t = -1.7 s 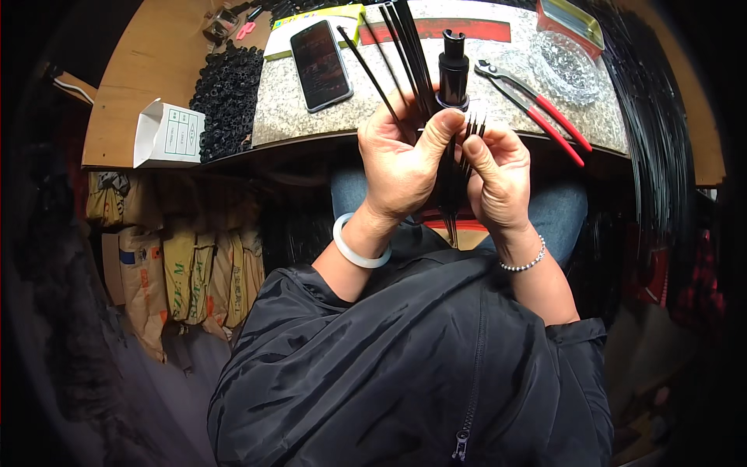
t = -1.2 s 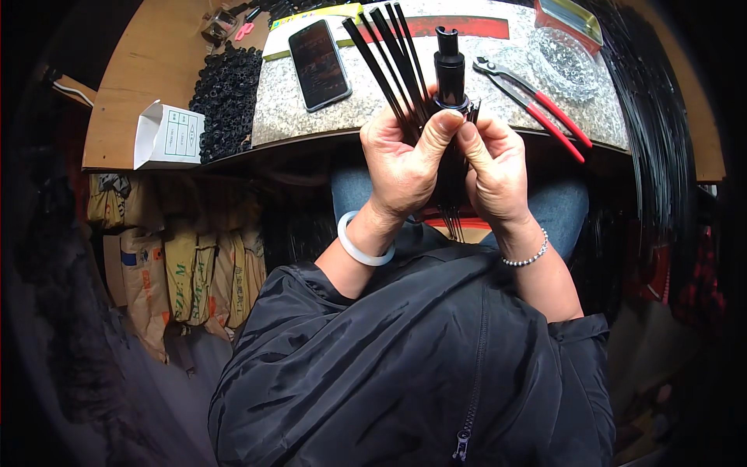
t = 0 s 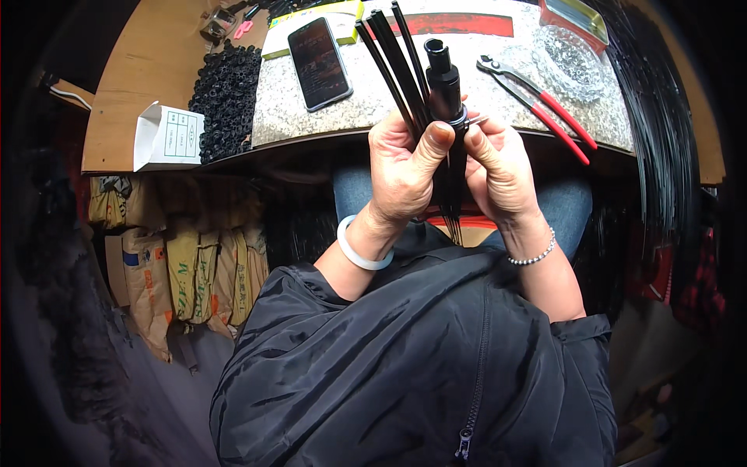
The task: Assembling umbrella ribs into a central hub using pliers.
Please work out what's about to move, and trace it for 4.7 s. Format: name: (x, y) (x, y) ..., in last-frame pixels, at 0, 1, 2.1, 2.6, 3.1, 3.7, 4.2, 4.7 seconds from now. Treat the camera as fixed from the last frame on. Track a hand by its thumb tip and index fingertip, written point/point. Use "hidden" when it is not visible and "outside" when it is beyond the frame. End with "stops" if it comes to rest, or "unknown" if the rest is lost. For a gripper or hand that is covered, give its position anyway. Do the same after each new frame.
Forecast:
black umbrella rib bundle with tubular hub: (444, 126) (409, 116) (380, 113) (373, 102) (379, 97) (386, 122) (404, 130) (414, 130)
red-handled pliers: (535, 100) (535, 100) (518, 90) (512, 120) (497, 132) (486, 166) (491, 201) (502, 175)
left hand: (445, 129)/(453, 98) (465, 100)/(480, 88) (425, 90)/(439, 69) (406, 85)/(423, 78) (422, 85)/(432, 67) (436, 118)/(447, 109) (446, 126)/(460, 94) (440, 146)/(469, 120)
right hand: (470, 128)/(454, 113) (423, 203)/(458, 121) (533, 114)/(549, 105) (549, 174)/(548, 132) (546, 181)/(549, 137) (541, 209)/(535, 147) (528, 317)/(505, 255) (547, 220)/(520, 158)

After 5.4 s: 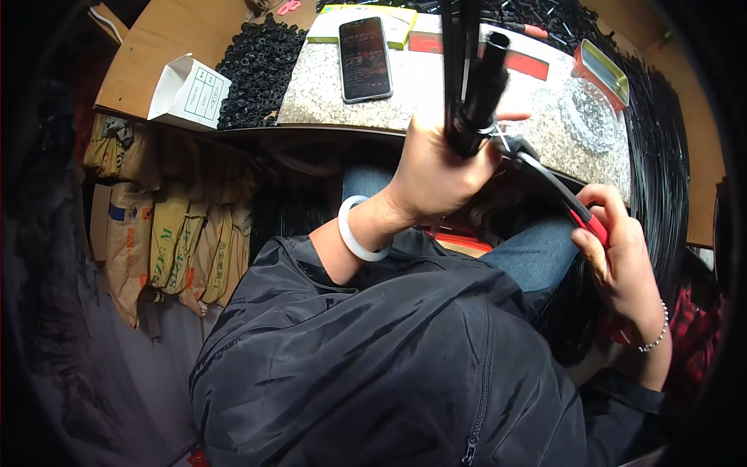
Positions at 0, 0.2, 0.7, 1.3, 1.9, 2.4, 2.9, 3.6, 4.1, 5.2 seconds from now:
black umbrella rib bundle with tubular hub: (465, 133) (480, 136) (488, 153) (443, 114) (458, 123) (467, 137) (474, 142) (481, 144) (456, 126) (498, 162)
red-handled pliers: (556, 187) (600, 134) (589, 116) (566, 160) (552, 173) (548, 190) (541, 226) (543, 199) (600, 108) (569, 226)
left hand: (501, 135)/(517, 116) (520, 134)/(534, 123) (517, 169)/(538, 135) (481, 104)/(495, 86) (500, 119)/(513, 105) (510, 134)/(524, 113) (505, 151)/(529, 126) (517, 144)/(533, 120) (504, 124)/(516, 102) (534, 159)/(539, 145)
right hand: (575, 230)/(586, 211) (556, 212)/(560, 189) (503, 169)/(513, 159) (578, 206)/(584, 182) (573, 227)/(604, 229) (558, 242)/(579, 190) (536, 335)/(519, 280) (546, 236)/(533, 254) (604, 130)/(613, 132) (545, 152)/(562, 136)

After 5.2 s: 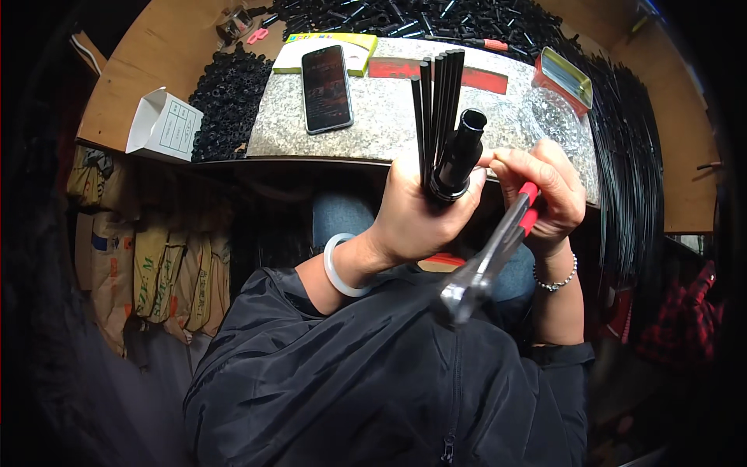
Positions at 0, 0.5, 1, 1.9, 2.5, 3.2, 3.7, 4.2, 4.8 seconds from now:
black umbrella rib bundle with tubular hub: (444, 184) (439, 189) (427, 179) (373, 135) (400, 140) (336, 120) (285, 179) (545, 255) (505, 192)
red-handled pliers: (495, 248) (510, 265) (483, 316) (491, 163) (506, 188) (497, 139) (506, 151) stops
left hand: (480, 177)/(484, 163) (472, 181)/(484, 165) (470, 176)/(486, 147) (412, 122)/(427, 96) (433, 117)/(454, 93) (384, 96)/(404, 64) (266, 120)/(307, 103) (335, 161)/(333, 155) (241, 134)/(236, 136)
right hand: (492, 169)/(505, 152) (485, 164)/(500, 153) (436, 201)/(461, 181) (503, 227)/(481, 192) (524, 239)/(530, 257) (522, 185)/(522, 162) (435, 338)/(430, 294) (537, 252)/(512, 238) (480, 204)/(479, 198)

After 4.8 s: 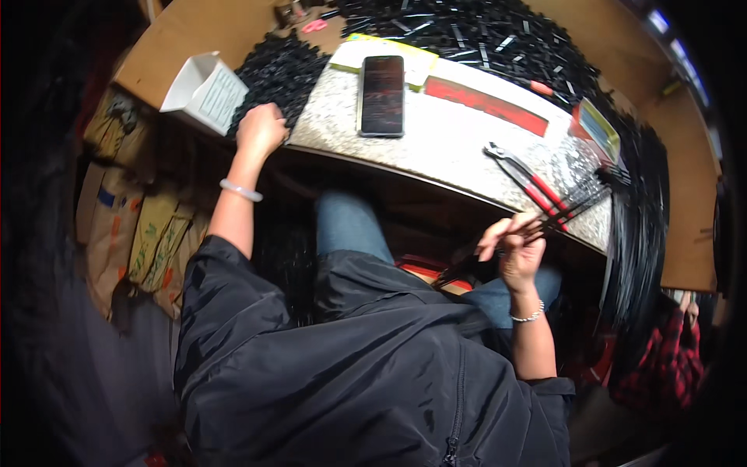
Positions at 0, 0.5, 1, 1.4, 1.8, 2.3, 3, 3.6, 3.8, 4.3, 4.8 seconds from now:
black umbrella rib bundle with tubular hub: (535, 228) (520, 225) (522, 225) (517, 222) (515, 222) (532, 229) (550, 238) (537, 240) (527, 248) (525, 251) (522, 216)
small black notched plastic cap: hidden (514, 74) (592, 152) (586, 152) (588, 147) (586, 168) (591, 189) (576, 174) (567, 178) (558, 196) (559, 156)
left hand: (283, 120)/(277, 121) (505, 63)/(517, 54) (584, 139)/(601, 134) (574, 139)/(590, 128) (578, 138)/(594, 128) (583, 192)/(600, 155) (573, 208)/(594, 177) (559, 192)/(588, 154) (560, 200)/(588, 166) (560, 219)/(579, 192) (558, 171)/(591, 112)
right hand: (512, 235)/(509, 230) (499, 243)/(488, 243) (509, 245)/(493, 249) (501, 247)/(485, 246) (499, 250)/(483, 246) (496, 251)/(480, 248) (563, 227)/(544, 208) (538, 209)/(544, 213) (540, 217)/(545, 217) (550, 232)/(516, 216) (515, 197)/(513, 179)

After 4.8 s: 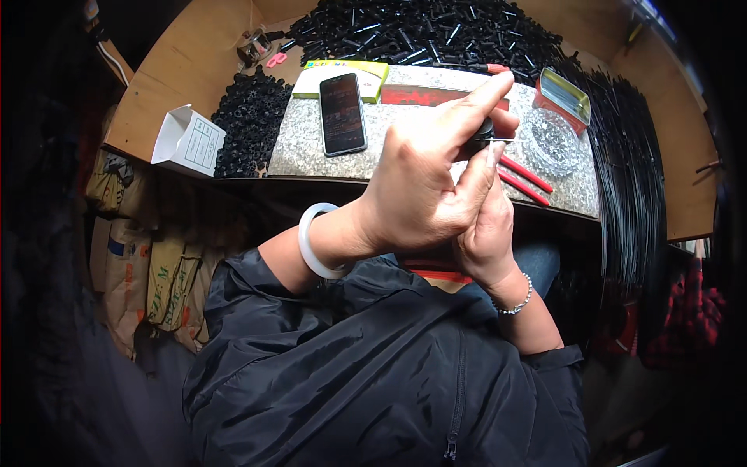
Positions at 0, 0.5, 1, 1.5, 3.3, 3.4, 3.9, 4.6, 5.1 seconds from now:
black umbrella rib bundle with tubular hub: (467, 198) (439, 193) (377, 178) (402, 147) (423, 175) (421, 173) (425, 174) (435, 185) (435, 181)
red-handled pliers: (511, 173) (511, 173) (489, 160) (505, 178) (490, 232) (485, 227) (492, 219) (488, 223) (523, 116)
small black notched plastic cap: (482, 130) (441, 169) (367, 156) (403, 131) (428, 158) (425, 155) (429, 159) (437, 170) (438, 166)
left hand: (488, 144)/(504, 74) (486, 168)/(501, 169) (415, 130)/(436, 134) (424, 117)/(441, 114) (454, 143)/(470, 143) (454, 140)/(469, 142) (455, 147)/(466, 152) (461, 155)/(476, 154) (469, 153)/(483, 153)
right hand: (462, 181)/(461, 165) (458, 217)/(457, 171) (503, 182)/(515, 171) (523, 217)/(531, 190) (503, 315)/(491, 279) (493, 313)/(484, 251) (517, 273)/(493, 215) (487, 256)/(495, 271) (541, 135)/(548, 133)

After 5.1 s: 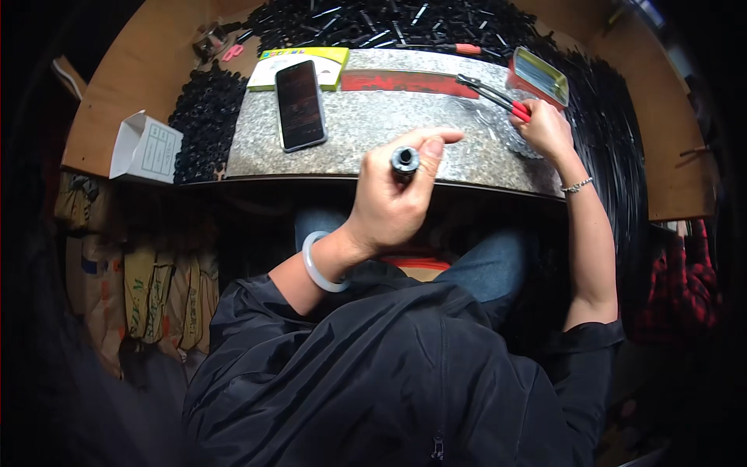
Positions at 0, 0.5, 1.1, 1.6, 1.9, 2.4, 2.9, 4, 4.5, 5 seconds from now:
black umbrella rib bundle with tubular hub: (402, 175) (413, 176) (433, 193) (427, 191) (437, 191) (425, 203) (427, 206) (420, 209) (429, 199) (429, 199)
red-handled pliers: (496, 97) (512, 89) (480, 220) (542, 83) (564, 102) (498, 254) (587, 174) (484, 263) (473, 310) (462, 305)
small black notched plastic cap: (405, 159) (417, 160) (438, 179) (431, 174) (443, 174) (430, 187) (433, 190) (424, 194) (435, 183) (434, 182)
left hand: (439, 143)/(455, 142) (445, 142)/(461, 144) (469, 171)/(481, 158) (464, 163)/(480, 151) (471, 166)/(487, 149) (464, 175)/(482, 161) (469, 177)/(486, 163) (461, 177)/(475, 165) (466, 166)/(484, 146) (487, 199)/(481, 137)
right hand: (516, 117)/(524, 114) (526, 109)/(534, 110) (475, 158)/(488, 146) (534, 99)/(542, 114) (530, 106)/(531, 112) (465, 170)/(482, 154) (510, 164)/(496, 164) (465, 172)/(485, 150) (443, 211)/(466, 188) (429, 211)/(455, 185)

